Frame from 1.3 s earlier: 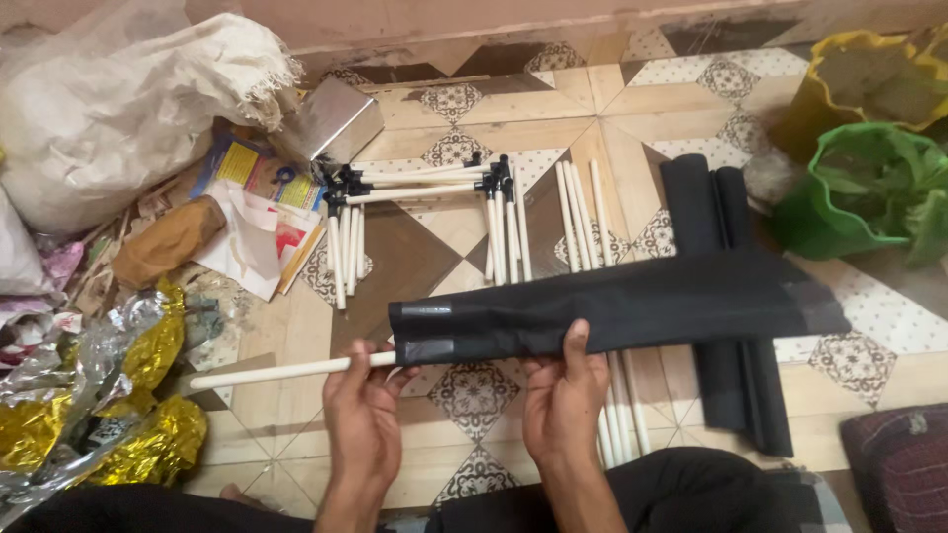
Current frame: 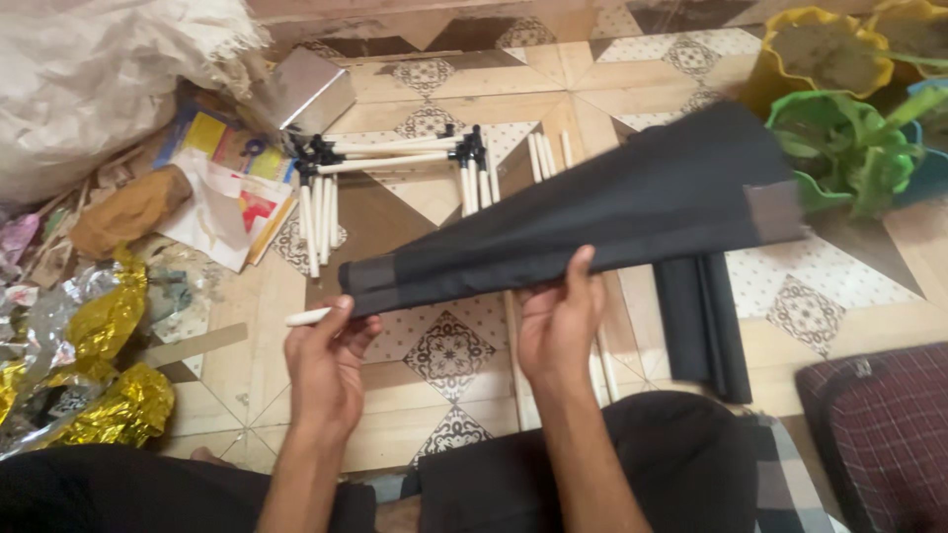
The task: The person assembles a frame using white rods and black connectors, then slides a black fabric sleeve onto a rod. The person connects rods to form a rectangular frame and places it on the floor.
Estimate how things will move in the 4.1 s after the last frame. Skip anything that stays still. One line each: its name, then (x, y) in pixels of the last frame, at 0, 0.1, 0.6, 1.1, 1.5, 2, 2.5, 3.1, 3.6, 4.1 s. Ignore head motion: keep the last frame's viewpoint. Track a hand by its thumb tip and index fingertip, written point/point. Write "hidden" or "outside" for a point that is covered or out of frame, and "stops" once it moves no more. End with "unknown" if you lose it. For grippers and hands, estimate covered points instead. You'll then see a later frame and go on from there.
black fabric sleeve: (592, 222) (583, 223) (583, 228) (575, 227) (574, 228) (520, 284) (507, 282) (486, 258) (479, 243) (470, 206)
long white rod: (541, 281) (540, 289) (582, 280) (567, 271) (559, 290) (540, 347) (517, 351) (480, 291) (484, 273) (475, 246)
long white rod: (511, 318) (511, 318) (511, 318) (511, 318) (511, 318) (511, 318) (511, 318) (511, 318) (504, 315) (632, 304)
left hand: (342, 302)/(344, 300) (337, 303)/(345, 302) (343, 299)/(359, 294) (331, 293)/(354, 301) (354, 308)/(353, 299) (381, 346)/(384, 349) (372, 346)/(376, 342) (347, 339)/(347, 334) (333, 336)/(338, 334) (288, 335)/(295, 328)
right hand: (588, 252)/(562, 232) (611, 255)/(583, 235) (603, 259)/(580, 242) (605, 253)/(583, 233) (592, 255)/(574, 234) (564, 316)/(561, 309) (608, 317)/(617, 310) (672, 376)/(684, 385) (491, 370)/(511, 363) (620, 308)/(613, 311)

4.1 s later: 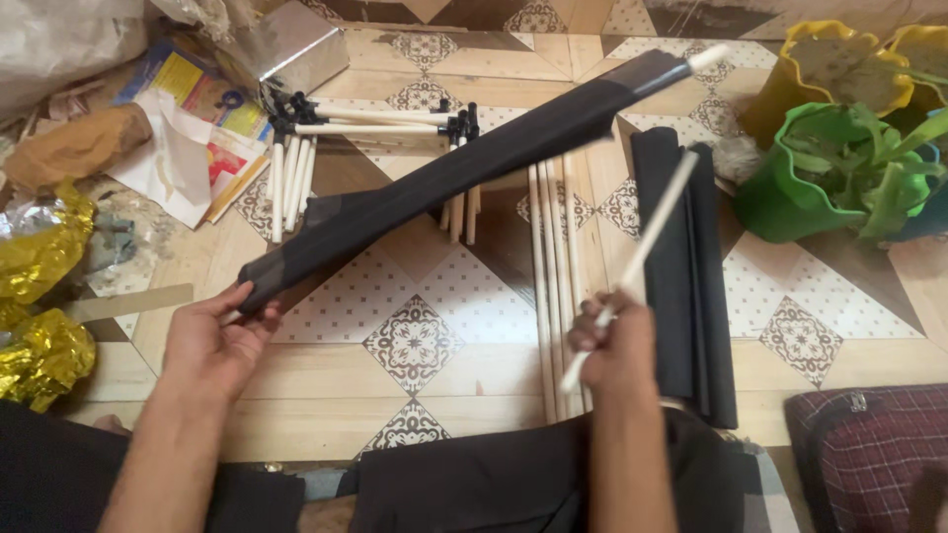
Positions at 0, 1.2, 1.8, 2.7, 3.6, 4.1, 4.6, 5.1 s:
black fabric sleeve: (459, 170) (417, 315) (430, 319) (429, 300) (399, 283) (404, 288) (418, 279) (407, 278)
long white rod: (467, 178) (399, 358) stops
long white rod: (633, 269) (594, 234) (667, 179) (727, 247) (773, 327) (768, 312) (748, 310) (728, 308)
left hand: (242, 287)/(251, 282) (277, 304)/(238, 285) (440, 292)/(468, 228) (423, 241)/(423, 222) (392, 220)/(398, 207) (392, 222)/(399, 207) (392, 219)/(398, 206) (395, 209)/(406, 198)
right hand: (610, 290)/(601, 293) (577, 285)/(582, 295) (606, 291)/(610, 297) (791, 324)/(808, 302) (851, 383)/(859, 383) (864, 403)/(886, 381) unknown

